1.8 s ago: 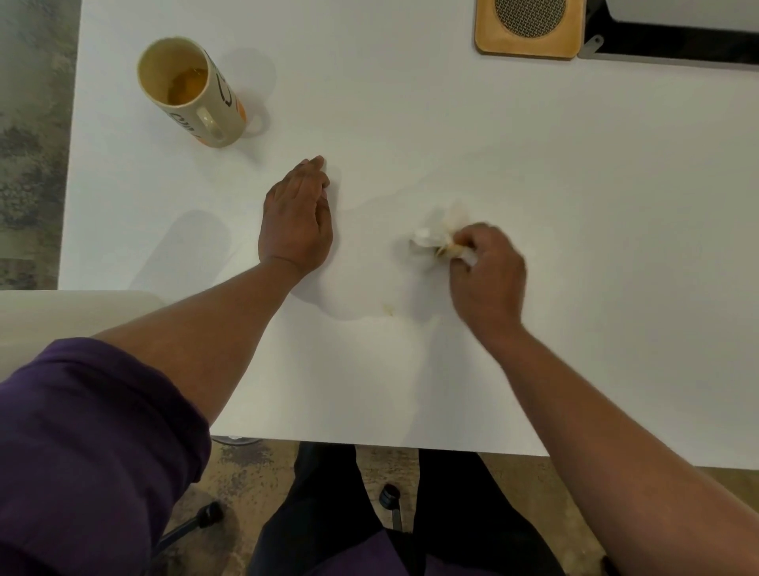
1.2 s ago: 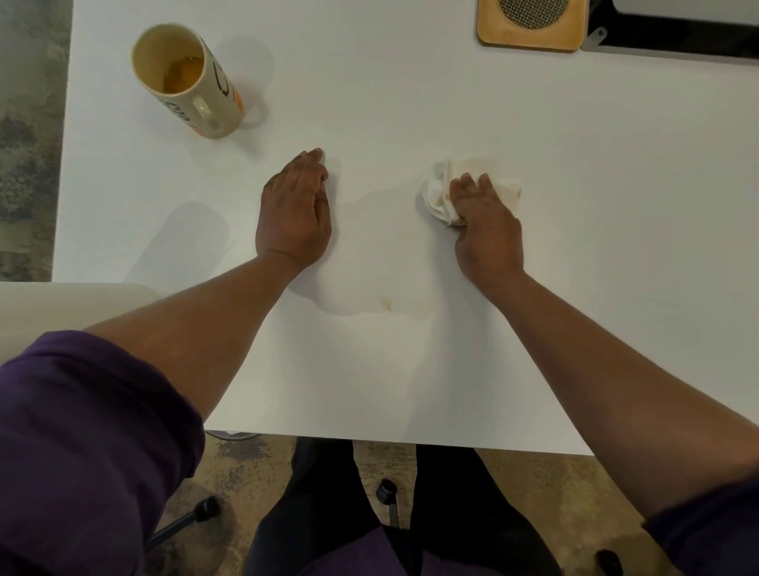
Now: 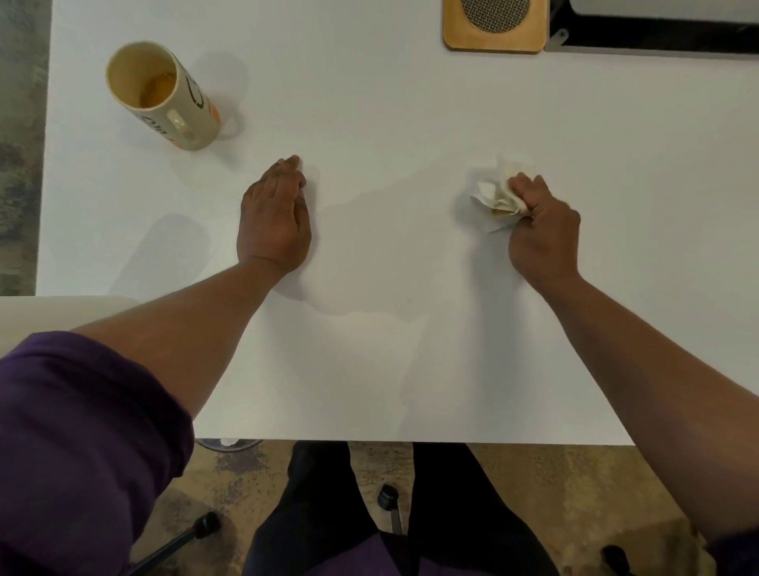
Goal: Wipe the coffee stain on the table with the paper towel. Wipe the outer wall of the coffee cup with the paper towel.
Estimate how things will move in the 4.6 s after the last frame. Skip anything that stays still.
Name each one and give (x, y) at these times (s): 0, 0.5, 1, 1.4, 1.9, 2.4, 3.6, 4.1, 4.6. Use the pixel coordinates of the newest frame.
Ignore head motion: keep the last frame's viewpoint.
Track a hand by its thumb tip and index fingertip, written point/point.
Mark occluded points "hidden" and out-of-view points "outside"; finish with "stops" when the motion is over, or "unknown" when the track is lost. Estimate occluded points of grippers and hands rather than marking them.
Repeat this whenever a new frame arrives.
crumpled white paper towel: (502, 197) (441, 284) (357, 270) (467, 147) (344, 147) (339, 192) (224, 65) (196, 157) (227, 75)
cream coffee mug: (165, 96) (165, 96) (165, 96) (165, 96) (165, 96) (165, 96) (61, 123) (54, 110) (64, 117)
left hand: (292, 195)/(298, 184) (293, 196)/(299, 190) (295, 196)/(301, 190) (293, 198)/(302, 189) (284, 196)/(291, 170) (202, 145)/(182, 149) (84, 152)/(93, 139) (75, 141)/(80, 128) (82, 150)/(95, 140)
right hand: (525, 236)/(508, 194) (442, 330)/(437, 281) (382, 298)/(380, 252) (467, 184)/(466, 143) (371, 176)/(340, 142) (355, 211)/(328, 178) (248, 91)/(235, 60) (209, 144)/(181, 148) (250, 86)/(228, 43)

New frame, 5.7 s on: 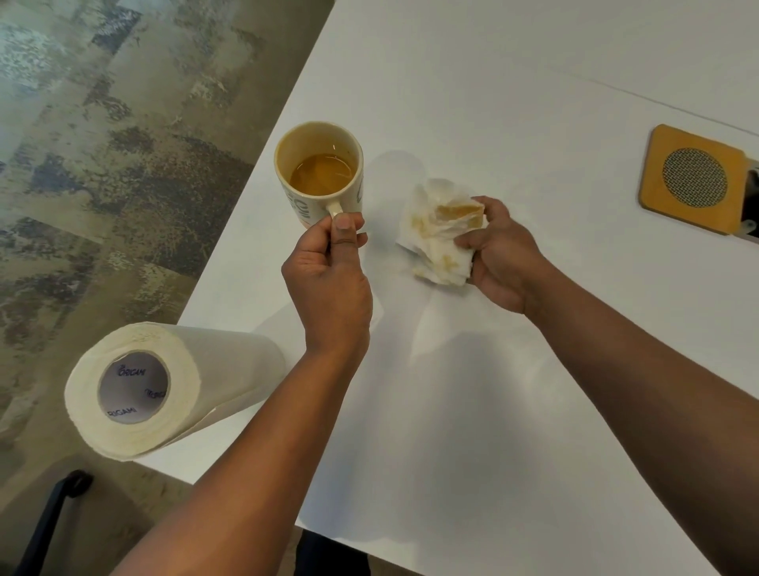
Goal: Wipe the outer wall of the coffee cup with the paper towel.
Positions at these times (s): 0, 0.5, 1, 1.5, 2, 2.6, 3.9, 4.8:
crumpled white paper towel: (441, 232) (459, 235) (463, 229) (404, 253) (397, 175) (378, 293) (405, 217) (388, 262)
cream coffee mug: (320, 173) (328, 172) (324, 177) (320, 178) (314, 178) (310, 163) (368, 161) (378, 161)
left hand: (341, 216)/(355, 210) (348, 213)/(363, 205) (344, 216)/(357, 210) (338, 219)/(352, 212) (328, 219)/(342, 212) (325, 206)/(344, 199) (349, 183)/(370, 201) (368, 185)/(397, 216)
right hand: (458, 251)/(457, 205) (467, 264)/(479, 230) (470, 242)/(485, 217) (427, 264)/(423, 260) (415, 187)/(401, 175) (398, 288)/(379, 296) (403, 215)/(385, 174) (371, 248)/(355, 239)

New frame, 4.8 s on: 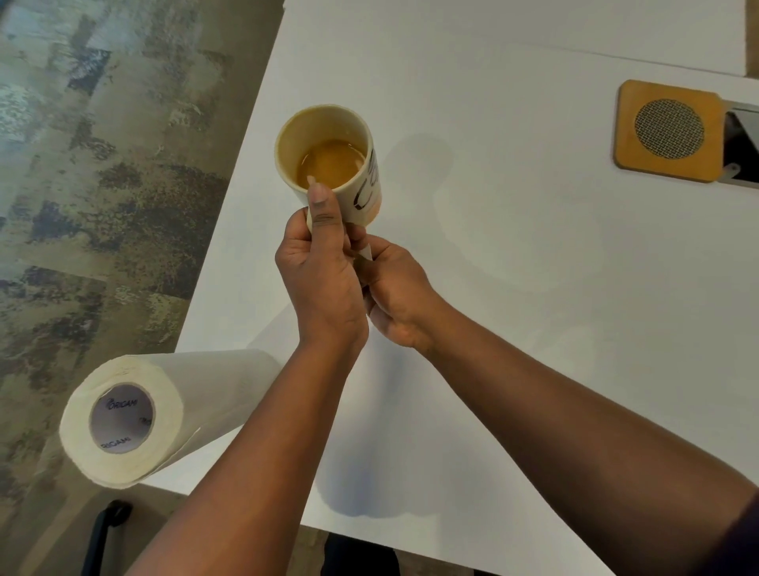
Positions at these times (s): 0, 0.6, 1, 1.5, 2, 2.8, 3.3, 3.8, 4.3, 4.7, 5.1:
crumpled white paper towel: (364, 261) (377, 232) (385, 213) (394, 191) (368, 254) (391, 224) (383, 221) (384, 188) (362, 235) (368, 237) (394, 153)
cream coffee mug: (330, 166) (333, 182) (343, 177) (317, 158) (310, 154) (311, 157) (309, 153) (312, 154) (308, 138) (335, 153) (332, 159)
left hand: (321, 192)/(352, 218) (315, 207)/(345, 241) (326, 204)/(354, 238) (305, 186)/(339, 205) (299, 187)/(330, 206) (301, 189)/(334, 210) (299, 186)/(330, 209) (298, 183)/(329, 207) (298, 171)/(328, 206) (314, 183)/(343, 219) (312, 190)/(339, 225)
right hand: (345, 251)/(327, 244) (340, 218)/(324, 223) (357, 194)/(339, 196) (393, 199)/(371, 176) (372, 255)/(362, 238) (391, 244)/(384, 217) (371, 233)/(380, 213) (373, 195)/(363, 173) (348, 239)/(342, 225) (352, 211)/(335, 203) (379, 182)/(367, 163)

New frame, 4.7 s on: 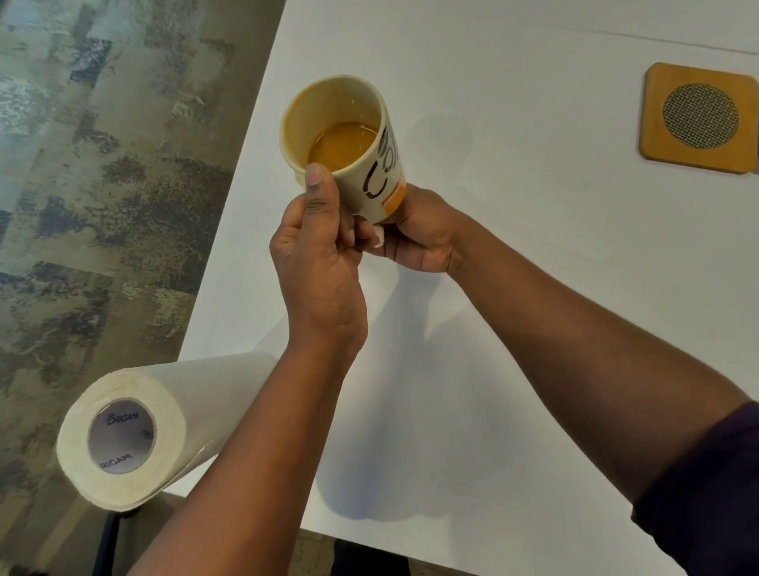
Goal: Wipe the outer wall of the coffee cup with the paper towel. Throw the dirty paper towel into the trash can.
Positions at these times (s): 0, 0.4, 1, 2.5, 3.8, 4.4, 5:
crumpled white paper towel: (378, 235) (407, 145) (386, 235) (489, 270) (508, 267) (449, 334) (376, 515)
cream coffee mug: (345, 147) (344, 153) (337, 135) (349, 173) (350, 187) stops
left hand: (322, 180)/(354, 219) (320, 187)/(350, 225) (325, 175)/(359, 213) (338, 197)/(363, 225) (345, 217)/(365, 222) (403, 350)/(420, 317) (370, 523)/(338, 491)
right hand: (361, 207)/(344, 199) (390, 176)/(378, 156) (370, 244)/(362, 225) (503, 290)/(487, 261) (519, 286)/(515, 261) (456, 348)/(463, 325) (371, 515)/(370, 478)

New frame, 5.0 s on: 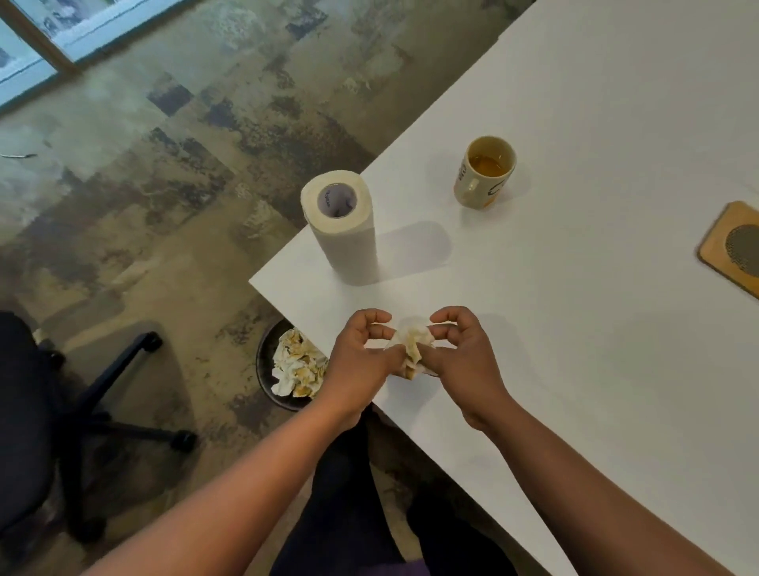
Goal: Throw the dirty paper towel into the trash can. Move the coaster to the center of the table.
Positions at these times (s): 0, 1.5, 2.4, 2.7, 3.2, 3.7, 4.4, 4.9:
crumpled white paper towel: (412, 348) (273, 358) hidden hidden hidden hidden hidden hidden
square wooden coaster with mesh center: (738, 248) (738, 248) (738, 248) (738, 248) (738, 248) (738, 248) (751, 248) (688, 280)
left hand: (405, 351)/(394, 324) (276, 364)/(263, 345) (288, 334)/(271, 308) (349, 348)/(357, 314) (538, 296)/(549, 273) (669, 276)/(677, 248) (707, 252)/(706, 227) (626, 276)/(641, 262)
right hand: (409, 346)/(421, 323) (293, 367)/(289, 342) (355, 333)/(350, 336) (403, 338)/(395, 328) (609, 320)/(608, 301) (741, 317)/outside outside (713, 339)/(721, 326)

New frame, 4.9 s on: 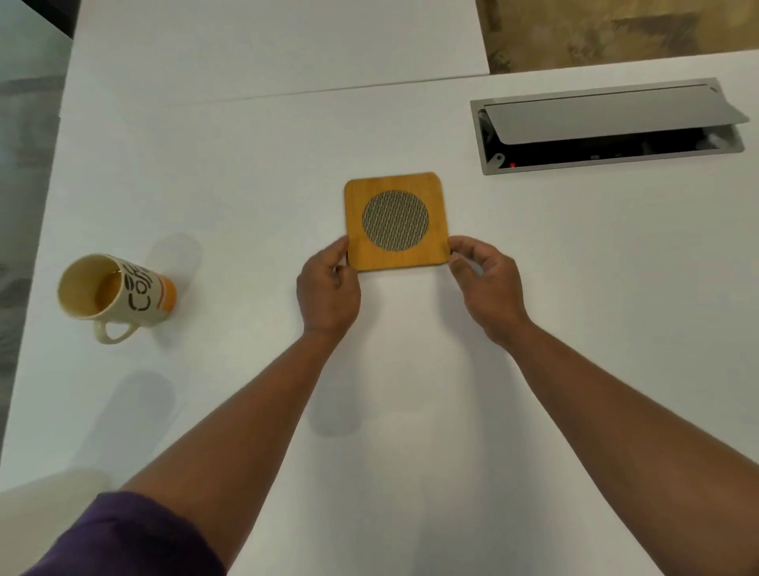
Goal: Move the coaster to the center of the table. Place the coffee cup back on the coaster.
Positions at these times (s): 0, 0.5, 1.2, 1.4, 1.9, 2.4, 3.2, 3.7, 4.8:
cream coffee mug: (119, 293) (119, 293) (119, 293) (119, 293) (119, 293) (119, 293) (119, 293) (119, 286) (361, 331)
square wooden coaster with mesh center: (396, 221) (371, 349) (368, 373) (369, 361) (369, 339) (367, 342) (363, 334) stops
left hand: (343, 267)/(349, 238) (316, 409)/(316, 379) (326, 443)/(309, 400) (328, 430)/(312, 388) (327, 403)/(311, 363) (330, 398)/(312, 365) (94, 338)/(97, 331) (98, 336)/(105, 329) (350, 385)/(358, 389)
right hand: (452, 259)/(448, 242) (423, 407)/(428, 381) (416, 433)/(420, 400) (417, 418)/(419, 387) (420, 397)/(416, 370) (420, 388)/(415, 371) (165, 336)/(171, 278) (100, 332)/(100, 263) (352, 378)/(397, 283)

